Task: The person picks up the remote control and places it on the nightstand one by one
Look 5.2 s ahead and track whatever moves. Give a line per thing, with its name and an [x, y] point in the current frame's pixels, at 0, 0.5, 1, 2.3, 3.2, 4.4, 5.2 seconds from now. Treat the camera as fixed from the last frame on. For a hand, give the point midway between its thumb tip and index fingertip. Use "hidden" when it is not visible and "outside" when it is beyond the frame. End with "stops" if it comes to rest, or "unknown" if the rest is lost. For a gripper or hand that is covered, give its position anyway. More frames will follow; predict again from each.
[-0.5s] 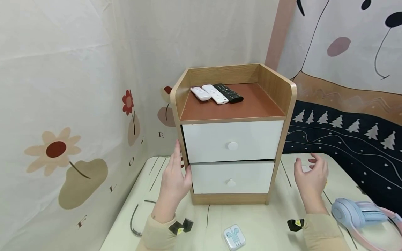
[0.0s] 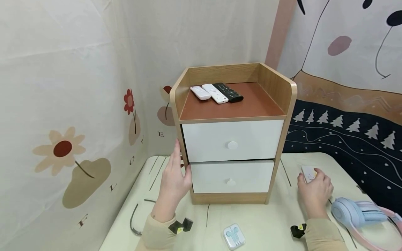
white remote control: [310, 176] [310, 177] [310, 178] [296, 171] [300, 119] [263, 95] [247, 99]
right hand: [306, 172] [309, 182] [307, 186] [292, 173] [294, 120] [264, 101] [244, 105]

